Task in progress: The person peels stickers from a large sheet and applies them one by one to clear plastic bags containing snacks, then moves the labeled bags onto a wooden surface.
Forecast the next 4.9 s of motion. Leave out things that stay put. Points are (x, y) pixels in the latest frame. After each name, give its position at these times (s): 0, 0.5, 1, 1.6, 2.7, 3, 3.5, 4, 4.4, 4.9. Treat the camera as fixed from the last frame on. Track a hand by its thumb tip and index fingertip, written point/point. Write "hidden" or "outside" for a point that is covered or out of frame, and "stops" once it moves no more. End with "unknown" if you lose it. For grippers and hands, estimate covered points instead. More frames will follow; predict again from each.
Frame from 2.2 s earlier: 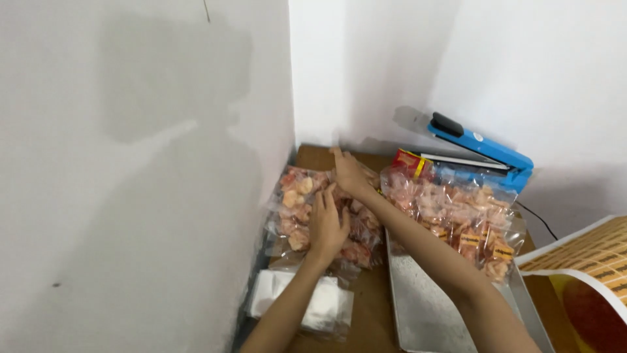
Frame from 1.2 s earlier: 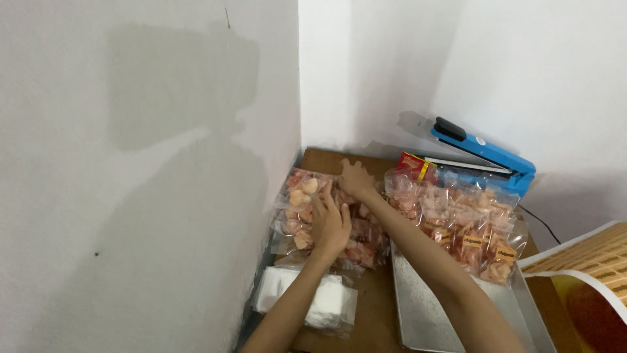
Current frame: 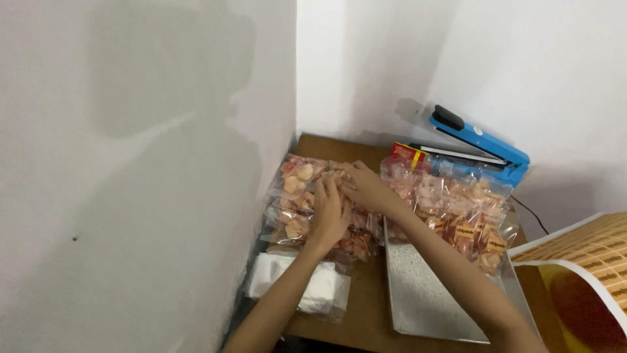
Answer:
clear bag of snack chips: hidden hidden hidden hidden (375, 211) (375, 211) (392, 240) (482, 281) (490, 284) (465, 296)
left hand: (348, 200)/(338, 174) (356, 211)/(358, 190) (352, 200)/(359, 196) (351, 194)/(358, 197) (340, 243)/(346, 225) (356, 260)/(356, 240) (402, 263)/(393, 213) (491, 311)/(486, 274) (499, 304)/(484, 277) (477, 308)/(470, 280)
right hand: (337, 189)/(331, 168) (355, 203)/(351, 183) (353, 211)/(350, 192) (358, 217)/(351, 184) (399, 264)/(393, 245) (368, 253)/(366, 220) (420, 236)/(419, 226) (511, 290)/(553, 243) (503, 291)/(549, 257) (516, 297)/(543, 267)

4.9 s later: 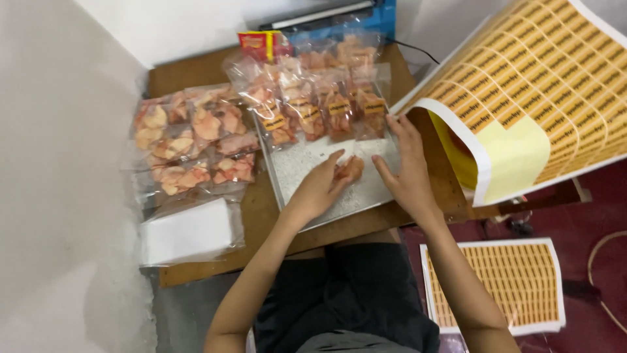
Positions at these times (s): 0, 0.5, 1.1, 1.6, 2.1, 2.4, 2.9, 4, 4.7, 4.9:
large curled sheet of yellow stickers: (529, 93) (529, 93) (563, 92) (554, 88) (544, 104) (541, 109) (539, 105) (531, 107) (526, 108) (525, 98)
yellow label sticker: hidden hidden hidden hidden hidden hidden hidden (554, 114) (531, 128) (497, 131)
left hand: (350, 179)/(344, 153) (447, 173)/(437, 143) (522, 121)/(496, 110) (517, 122)/(492, 102) (508, 121)/(491, 103) (507, 117)/(492, 104) (508, 120)/(488, 107) (508, 132)/(480, 116) (494, 144)/(476, 116) (457, 145)/(444, 126)
right hand: (374, 155)/(388, 113) (475, 153)/(492, 131) (518, 131)/(528, 111) (493, 133)/(513, 113) (500, 131)/(516, 110) (504, 128)/(516, 114) (498, 132)/(511, 116) (581, 108)/(568, 104) (543, 123)/(533, 118) (518, 128)/(511, 123)

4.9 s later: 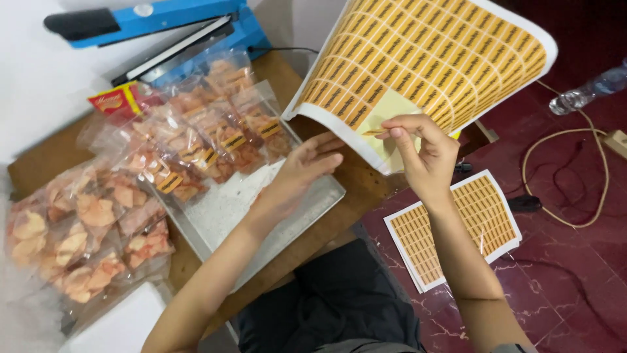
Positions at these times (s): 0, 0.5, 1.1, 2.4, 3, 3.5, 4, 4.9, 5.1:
clear bag of snack chips: (266, 200) (255, 205) (250, 206) (137, 194) (136, 192) (145, 187) (147, 185) (152, 186) (152, 186)
yellow label sticker: (375, 132) (267, 181) (204, 169) (151, 188) (151, 198) (147, 199) (145, 198) stops
left hand: (346, 158)/(336, 132) (269, 216)/(261, 185) (258, 220)/(252, 194) (165, 196)/(136, 188) (162, 195)/(138, 190) (173, 192)/(149, 194) (177, 192)/(154, 192) stops
right hand: (392, 124)/(385, 120) (283, 179)/(274, 175) (212, 170)/(206, 162) (159, 182)/(148, 182) (158, 191)/(143, 192) (153, 193)/(143, 195) (151, 190)/(144, 194) stops

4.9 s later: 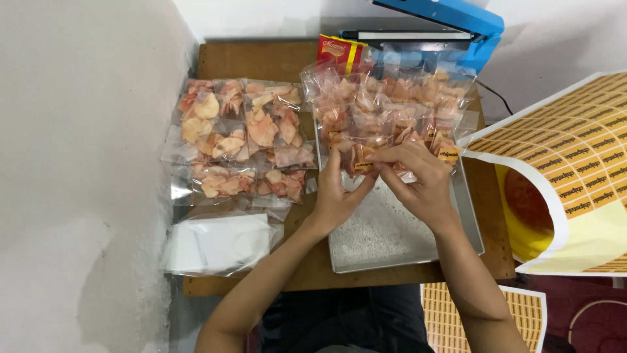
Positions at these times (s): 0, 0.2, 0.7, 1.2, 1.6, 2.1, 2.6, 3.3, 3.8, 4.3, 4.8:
left hand: (379, 169)/(360, 157) (379, 170)/(360, 157) (379, 169)/(360, 160) (378, 170)/(360, 162) (377, 171)/(362, 153) (376, 175)/(360, 146) (379, 174)/(363, 147) (369, 175)/(361, 147) (356, 172)/(358, 148) (354, 172)/(357, 155) (348, 172)/(358, 165)
right hand: (373, 159)/(369, 160) (373, 160)/(369, 159) (373, 160)/(368, 158) (373, 160)/(369, 161) (369, 164)/(368, 159) (375, 163)/(379, 159) (370, 168)/(374, 160) (368, 167)/(375, 153) (367, 170)/(385, 139) (366, 169)/(389, 130) (364, 168)/(371, 148)

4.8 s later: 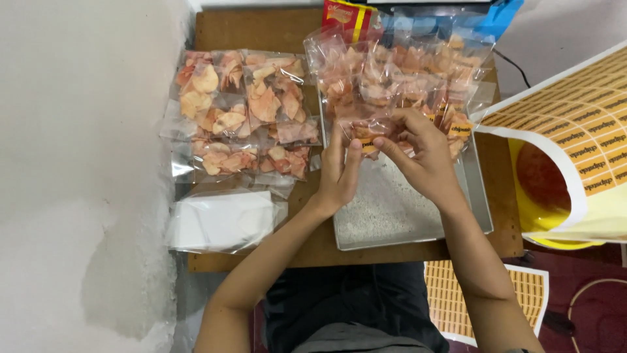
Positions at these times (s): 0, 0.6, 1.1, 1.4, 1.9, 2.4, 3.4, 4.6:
left hand: (353, 145)/(364, 138) (346, 144)/(361, 127) (350, 139)/(352, 115) (370, 143)/(359, 114) (380, 144)/(342, 99) (379, 141)/(353, 91) (377, 141)/(356, 98) (376, 138)/(370, 101)
right hand: (370, 140)/(378, 119) (371, 140)/(376, 114) (371, 144)/(380, 127) (375, 138)/(383, 120) (387, 129)/(399, 86) (386, 130)/(396, 86) (384, 133)/(390, 89) (383, 133)/(389, 90)

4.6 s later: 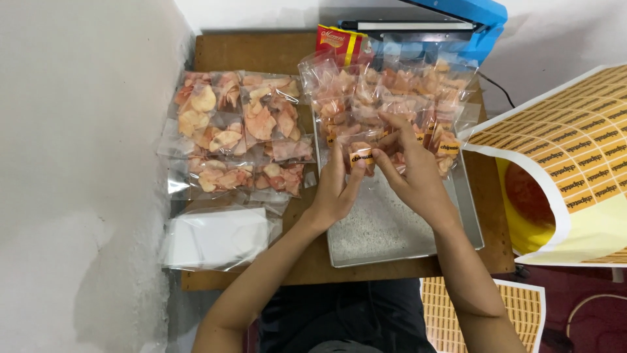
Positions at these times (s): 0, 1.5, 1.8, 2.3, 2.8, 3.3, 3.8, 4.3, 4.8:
clear bag of snack chips: (361, 152) (359, 154) (359, 154) (354, 153) (344, 150) (344, 155) (329, 163) stops
yellow label sticker: (362, 156) (361, 158) (362, 158) (361, 159) (353, 152) (353, 158) (347, 161) stops
left hand: (367, 159)/(361, 123) (366, 159)/(360, 124) (356, 157)/(361, 126) (351, 153)/(340, 123) (343, 151)/(334, 122) (344, 149)/(323, 118) (332, 145)/(311, 121) (291, 167)/(283, 138) (274, 201)/(271, 173)
right hand: (373, 154)/(377, 114) (373, 154)/(377, 116) (372, 155)/(377, 115) (366, 167)/(375, 115) (357, 173)/(366, 123) (352, 182)/(347, 154) (346, 187)/(346, 176) (314, 192)/(310, 182) (305, 203)/(291, 184)

